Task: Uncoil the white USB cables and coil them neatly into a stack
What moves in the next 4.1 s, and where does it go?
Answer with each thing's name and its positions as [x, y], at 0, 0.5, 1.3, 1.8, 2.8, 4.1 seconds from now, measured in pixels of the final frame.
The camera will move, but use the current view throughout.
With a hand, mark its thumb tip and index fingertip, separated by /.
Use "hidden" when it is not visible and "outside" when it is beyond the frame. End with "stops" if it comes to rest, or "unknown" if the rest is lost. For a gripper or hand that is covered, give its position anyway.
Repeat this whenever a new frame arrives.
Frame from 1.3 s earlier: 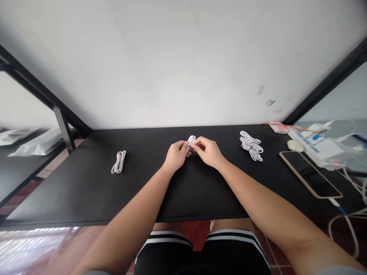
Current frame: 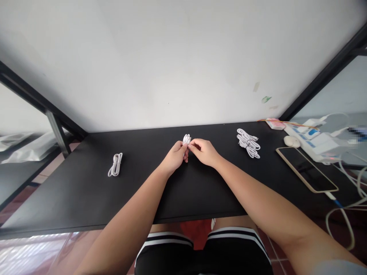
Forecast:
right hand: [189, 145]/[191, 151] [188, 145]/[190, 146] [189, 149]/[188, 149] [189, 145]/[189, 149] [189, 149]/[186, 146] [189, 144]/[194, 149]

